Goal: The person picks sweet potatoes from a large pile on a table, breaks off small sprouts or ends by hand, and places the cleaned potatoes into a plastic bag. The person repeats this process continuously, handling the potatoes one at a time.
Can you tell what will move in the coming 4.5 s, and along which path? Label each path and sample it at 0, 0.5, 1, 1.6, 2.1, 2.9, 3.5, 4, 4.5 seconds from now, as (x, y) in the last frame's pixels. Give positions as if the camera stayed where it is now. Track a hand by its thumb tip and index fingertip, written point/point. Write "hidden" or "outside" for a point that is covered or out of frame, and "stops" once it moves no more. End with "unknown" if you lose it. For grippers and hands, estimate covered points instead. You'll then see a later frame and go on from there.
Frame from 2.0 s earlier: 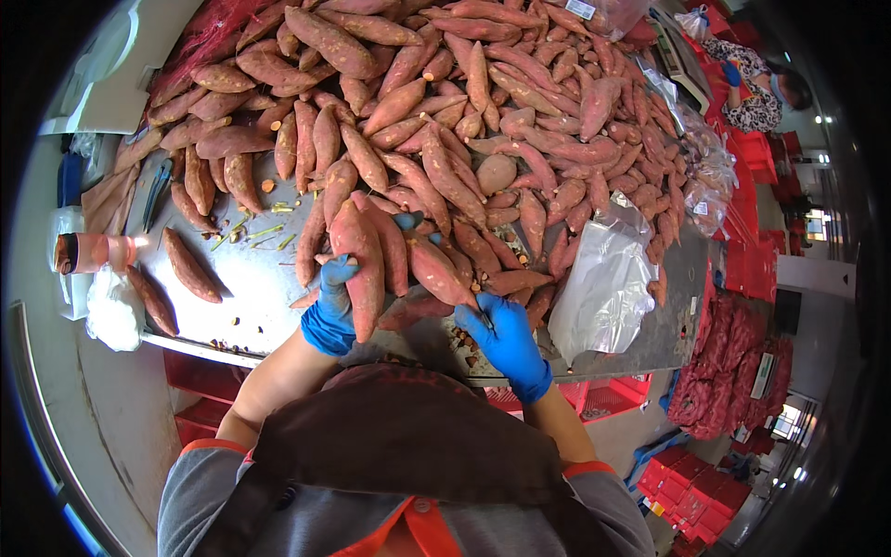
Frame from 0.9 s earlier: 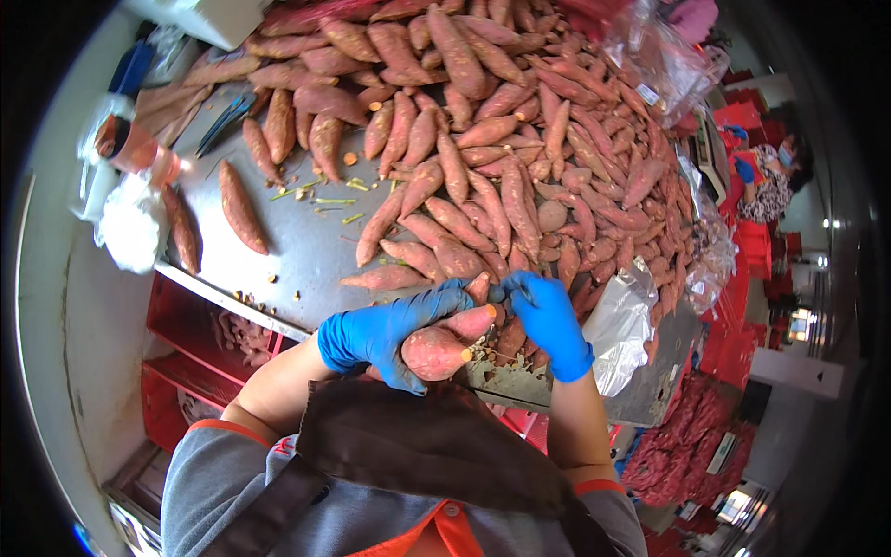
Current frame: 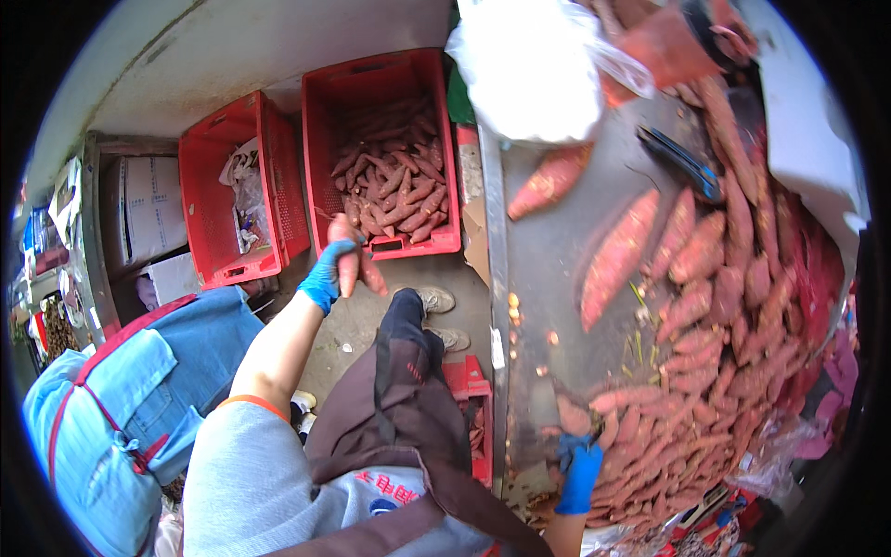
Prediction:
small knife: hidden hidden (588, 450) (531, 492) hidden hidden (664, 461) hidden hidden
long speckled sweet potato: (657, 466) (657, 466) (657, 466) (657, 466) (657, 466) (657, 466) (657, 466) (633, 455) (657, 453)
narrow speckled sweet potato: (696, 352) (696, 352) (696, 352) (689, 335) (678, 359) stops
left hand: (350, 243)/(363, 233) (385, 229)/(373, 197) (461, 397)/(475, 398) (636, 335)/(664, 344) (579, 447)/(604, 448) (582, 436)/(601, 442) (588, 442)/(603, 447) (627, 449)/(653, 447) (650, 450)/(673, 432)
right hand: (573, 444)/(572, 435) (583, 448)/(585, 441) (568, 451)/(566, 444) (530, 502)/(533, 495) (599, 477)/(603, 484) (658, 519)/(657, 520) (649, 466)/(660, 470) (627, 467)/(628, 473) (626, 471)/(636, 468)

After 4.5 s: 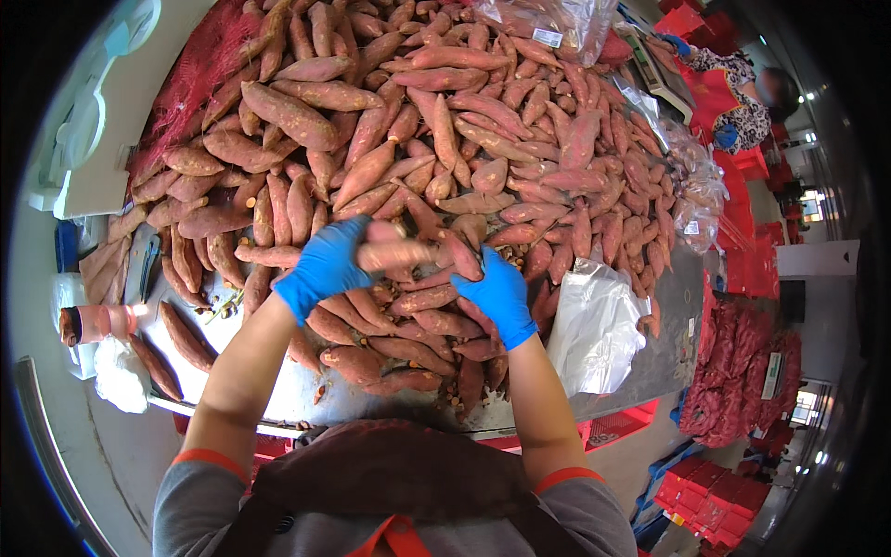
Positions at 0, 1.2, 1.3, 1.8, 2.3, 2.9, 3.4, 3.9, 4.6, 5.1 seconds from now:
small knife: hidden (395, 288) (397, 295) (359, 335) hidden hidden hidden (430, 316) (376, 334) hidden
tapered pink sweet potato: (461, 255) (359, 293) (363, 299) (329, 352) (287, 339) (338, 342) (319, 374) (341, 329) (321, 347) (313, 361)
plump pink sweet potato: hidden hidden hidden (339, 301) (339, 301) (339, 301) (367, 284) (352, 346) (302, 321) (303, 354)
slender sweet potato: hidden hidden hidden (363, 280) (363, 280) (363, 280) (363, 280) (363, 280) (363, 280) (408, 242)
long speckled sweet potato: (401, 255) (294, 282) (273, 253) (287, 239) stops
left hand: (381, 274)/(377, 230) (301, 296)/(309, 277) (264, 272)/(259, 239) (335, 358)/(346, 338) (258, 324)/(285, 298) (307, 332)/(331, 317) (299, 336)/(316, 333) (367, 335)/(375, 299) (296, 303)/(316, 274) (299, 324)/(314, 294)
right hand: (452, 280)/(480, 247) (388, 310)/(353, 318) (390, 318)/(353, 328) (372, 348)/(363, 332) (398, 348)/(389, 344) (373, 350)/(374, 322) (378, 293)/(389, 284) (405, 338)/(391, 330) (380, 344)/(368, 320) (424, 253)/(434, 252)

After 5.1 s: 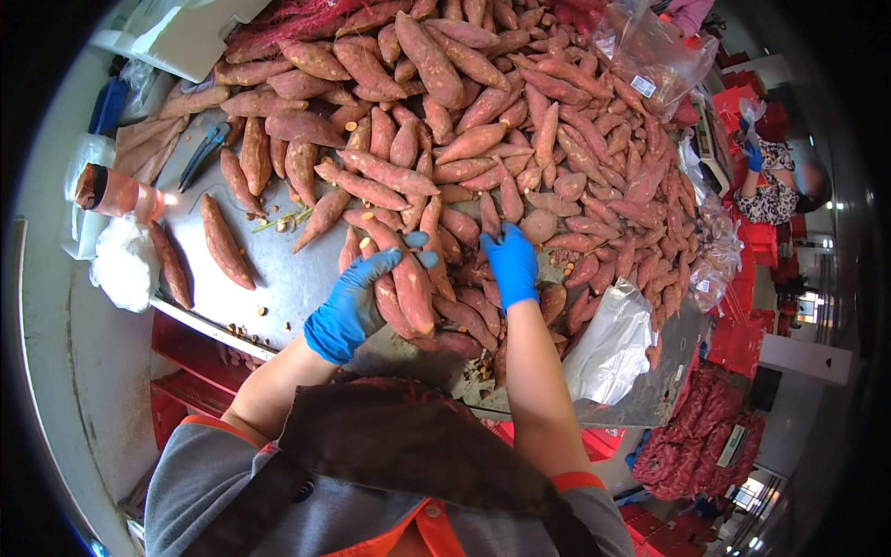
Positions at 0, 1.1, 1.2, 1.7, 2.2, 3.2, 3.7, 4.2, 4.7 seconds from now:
small knife: hidden (513, 259) (509, 259) (508, 286) (509, 270) (496, 341) (421, 312) (360, 287) (316, 269)
tapered pink sweet potato: (388, 297) (427, 298) (425, 300) (425, 312) (410, 321) (383, 337) (312, 387) (282, 400) (265, 398)
plump pink sweet potato: (408, 281) (457, 303) (456, 304) (445, 334) (435, 347) (395, 339) (286, 403) (248, 394) (234, 392)
slender sweet potato: (490, 217) (484, 284) (482, 287) (473, 296) (467, 300) (427, 324) (317, 388) (262, 375) (233, 378)
left hand: (391, 255)/(408, 231) (456, 291)/(473, 268) (453, 293)/(469, 270) (457, 330)/(473, 307) (450, 346)/(477, 324) (401, 300)/(425, 284) (308, 360)/(333, 341) (261, 366)/(275, 354) (244, 384)/(247, 373)
right hand: (496, 232)/(503, 235) (486, 282)/(486, 255) (490, 292)/(484, 261) (487, 300)/(483, 278) (520, 291)/(515, 275) (462, 331)/(457, 352) (344, 396)/(366, 406) (289, 356)/(302, 362) (309, 275)/(317, 299)

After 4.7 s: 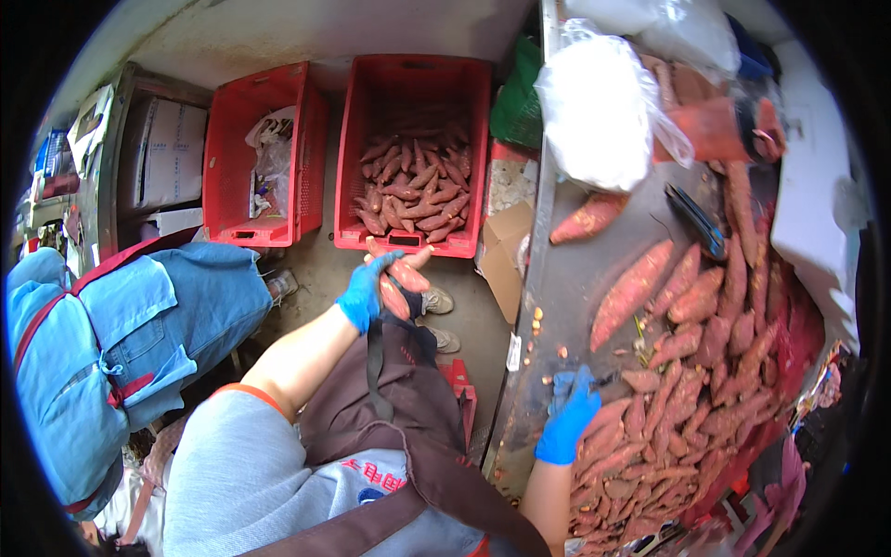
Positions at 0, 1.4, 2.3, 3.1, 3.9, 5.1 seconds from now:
small knife: (601, 382) hidden (591, 500) hidden hidden hidden
stubby sweet potato: hidden (619, 447) (597, 487) (567, 457) hidden hidden
left hand: (396, 257)/(410, 255) (591, 469)/(598, 468) (583, 502)/(599, 484) (563, 446)/(586, 461) (566, 436)/(602, 453) (542, 555)/(539, 553)
right hand: (590, 369)/(568, 382) (535, 502)/(530, 493) (582, 506)/(592, 501) (535, 484)/(555, 486) (508, 516)/(510, 527) (520, 529)/(523, 531)

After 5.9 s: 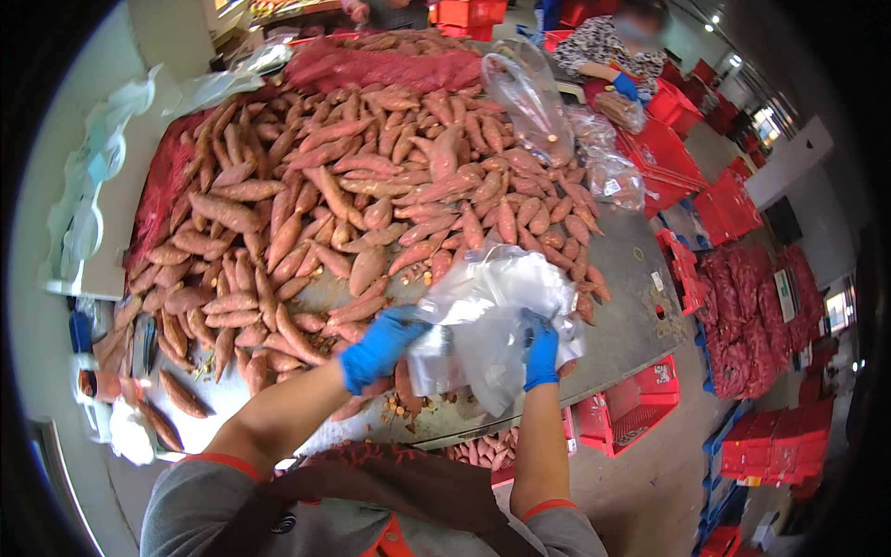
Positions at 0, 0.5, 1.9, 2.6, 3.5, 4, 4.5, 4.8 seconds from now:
small knife: hidden hidden hidden hidden (315, 353) (297, 377) hidden hidden
stubby sweet potato: hidden (257, 375) (288, 355) hidden (295, 375) (290, 372) (261, 360) (205, 328)
curved brownish sweet potato: (277, 329) (277, 329) (277, 329) (302, 311) (283, 353) (273, 354) (244, 340) (234, 345)
clear plastic bag: (471, 345) (334, 380) (340, 415) (319, 415) (290, 430) (292, 429) (290, 416) (265, 366)
left hand: (425, 325)/(432, 321) (304, 391)/(309, 383) (288, 372)/(285, 339) (314, 366)/(338, 326) (302, 386)/(303, 350) (294, 377)/(284, 355) (265, 366)/(260, 338) (205, 322)/(218, 302)
right hand: (532, 316)/(524, 312) (376, 346)/(374, 347) (390, 386)/(395, 389) (353, 388)/(364, 396) (329, 357)/(322, 342) (311, 382)/(296, 362) (342, 351)/(340, 349) (299, 387)/(295, 364)

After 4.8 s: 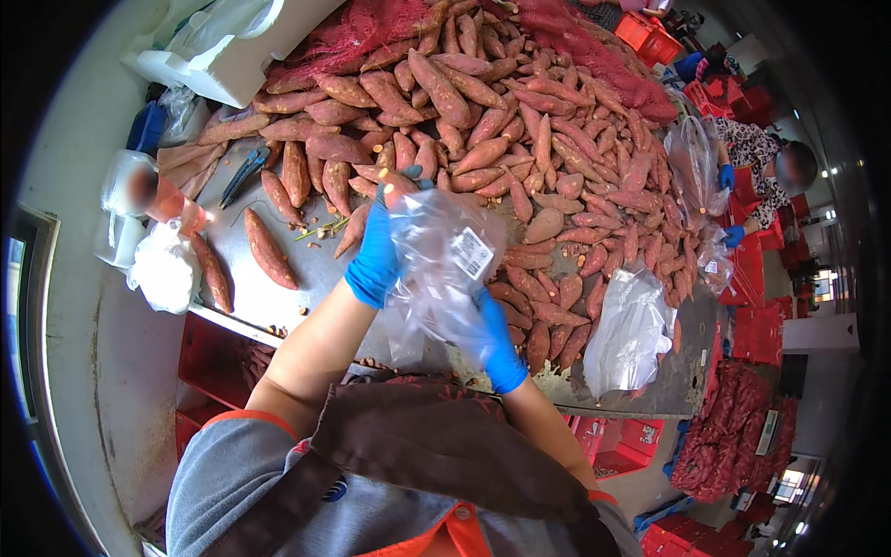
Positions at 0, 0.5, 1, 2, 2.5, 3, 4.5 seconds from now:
small knife: hidden hidden (446, 269) (594, 174) (619, 244) hidden hidden
stubby sweet potato: (397, 192) (364, 212) (387, 236) (370, 206) hidden hidden (484, 376)
curved brownish sweet potato: (435, 230) (402, 228) (429, 238) (402, 201) hidden hidden (525, 349)
clear plastic bag: (439, 267) (530, 241) (521, 209) (544, 217) (536, 230) (527, 256) (516, 233)
left hand: (405, 187)/(426, 174) (351, 184)/(374, 172) (363, 209)/(405, 201) (347, 170)/(380, 150) (536, 237)/(549, 210) (505, 246)/(514, 223) (502, 348)/(522, 347)
right hand: (454, 303)/(454, 278) (558, 278)/(557, 267) (439, 262)/(449, 234) (577, 184)/(572, 186) (577, 241)/(565, 241) (604, 292)/(598, 283) (532, 338)/(522, 337)

